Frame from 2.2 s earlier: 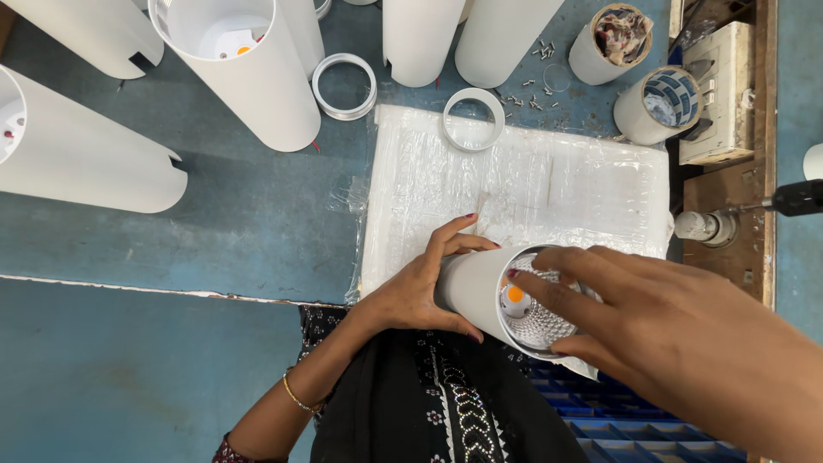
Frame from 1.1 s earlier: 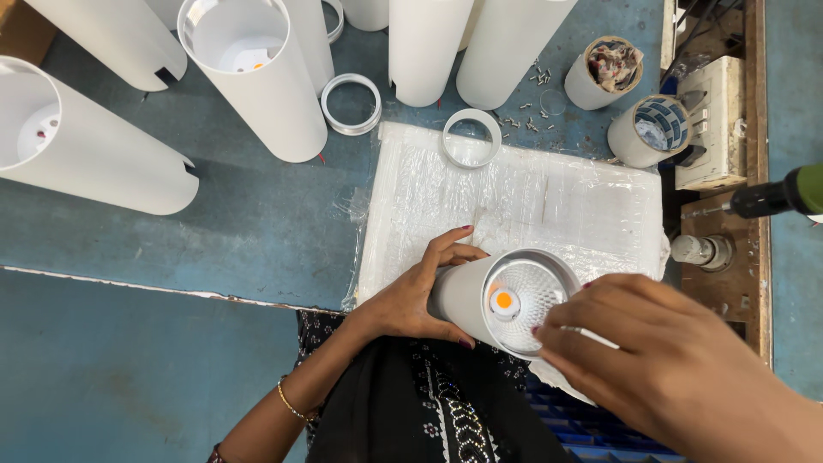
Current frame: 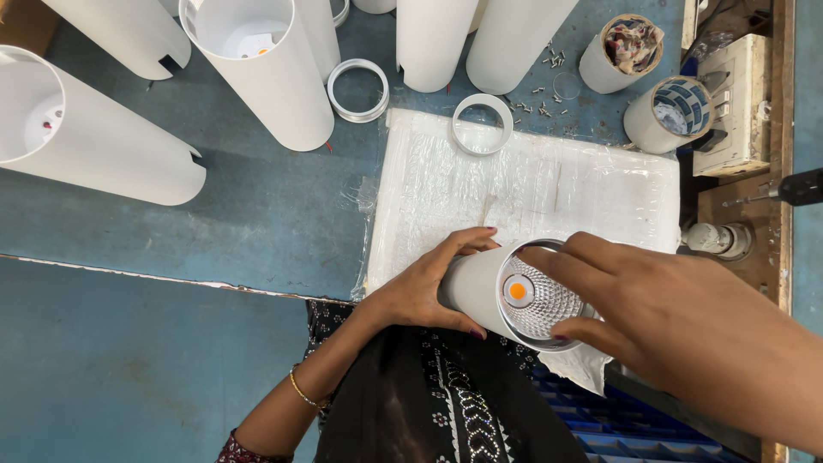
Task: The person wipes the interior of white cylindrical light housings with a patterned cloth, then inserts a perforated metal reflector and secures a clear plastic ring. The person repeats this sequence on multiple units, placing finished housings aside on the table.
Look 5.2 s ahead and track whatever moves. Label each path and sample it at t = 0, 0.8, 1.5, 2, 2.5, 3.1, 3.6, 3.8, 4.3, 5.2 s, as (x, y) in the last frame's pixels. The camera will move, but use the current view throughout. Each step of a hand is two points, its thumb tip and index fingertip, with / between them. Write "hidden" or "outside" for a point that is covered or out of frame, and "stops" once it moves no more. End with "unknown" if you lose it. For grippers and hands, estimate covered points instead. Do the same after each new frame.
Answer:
white cylindrical light housing: (499, 291) (501, 285) (500, 280) (504, 281) (497, 278) (500, 271) (504, 270) (505, 271) (497, 264) (457, 256)
perforated metal reflector: (540, 297) (537, 287) (527, 282) (534, 289) (526, 284) (525, 269) (534, 269) (535, 268) (522, 258) (465, 248)
translucent white plastic ring: (482, 125) (482, 125) (535, 146) (545, 290) (539, 288) (540, 278) (543, 280) (543, 279) (534, 267) (493, 262)
left hand: (479, 343)/(491, 229) (478, 339)/(496, 242) (476, 337)/(490, 233) (481, 336)/(495, 237) (478, 334)/(491, 233) (477, 327)/(486, 226) (482, 326)/(490, 226) (483, 325)/(490, 225) (477, 321)/(483, 222) (452, 313)/(459, 227)
right hand: (558, 336)/(542, 257) (567, 233)/(562, 202) (530, 211)/(506, 111) (548, 366)/(495, 250) (522, 359)/(511, 233) (549, 339)/(502, 222) (572, 334)/(505, 233) (569, 333)/(513, 227) (503, 306)/(544, 216) (461, 303)/(502, 225)

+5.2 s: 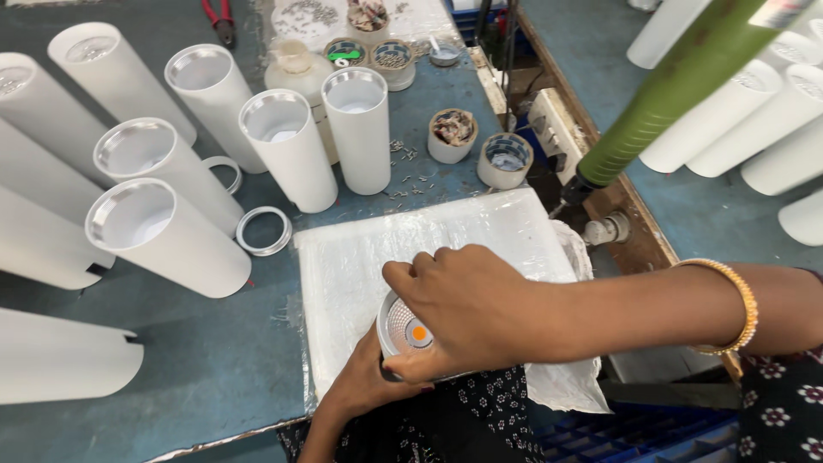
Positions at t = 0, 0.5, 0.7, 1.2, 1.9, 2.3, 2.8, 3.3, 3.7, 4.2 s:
white cylindrical light housing: (414, 334) (415, 334) (414, 333) (439, 326) (451, 321) (445, 315) (441, 319) (448, 330) stops
perforated metal reflector: (418, 324) (419, 321) (420, 314) (456, 314) (473, 306) (465, 300) (459, 299) (470, 321) (473, 326) (469, 315)
translucent white plastic ring: (419, 322) (422, 321) (423, 318) (450, 314) (462, 310) (450, 306) (449, 300) (455, 321) (451, 326) (460, 315)
left hand: (429, 391)/(407, 308) (429, 387)/(405, 305) (433, 386)/(406, 301) (446, 386)/(417, 295) (456, 381)/(426, 294) (457, 370)/(415, 291) (453, 369)/(408, 295) (456, 377)/(414, 300) stops
right hand: (408, 371)/(420, 289) (455, 362)/(389, 302) (399, 351)/(410, 276) (484, 356)/(404, 311) (491, 351)/(421, 289) (466, 351)/(408, 289) (451, 350)/(431, 259) (473, 367)/(422, 290) (496, 378)/(401, 338) (472, 347)/(451, 268)

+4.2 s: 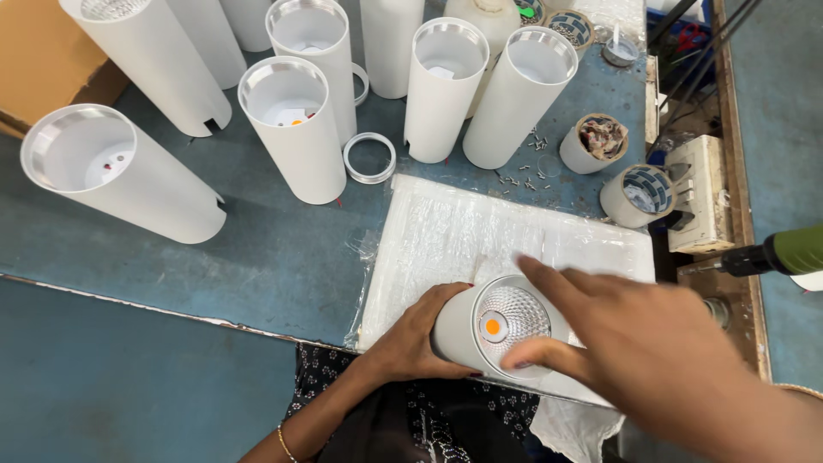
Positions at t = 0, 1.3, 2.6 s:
left hand: (473, 378)/(470, 285) (523, 266)/(522, 272) (543, 296)/(534, 288)
right hand: (521, 363)/(529, 276) (496, 364)/(533, 274) (518, 379)/(534, 273)

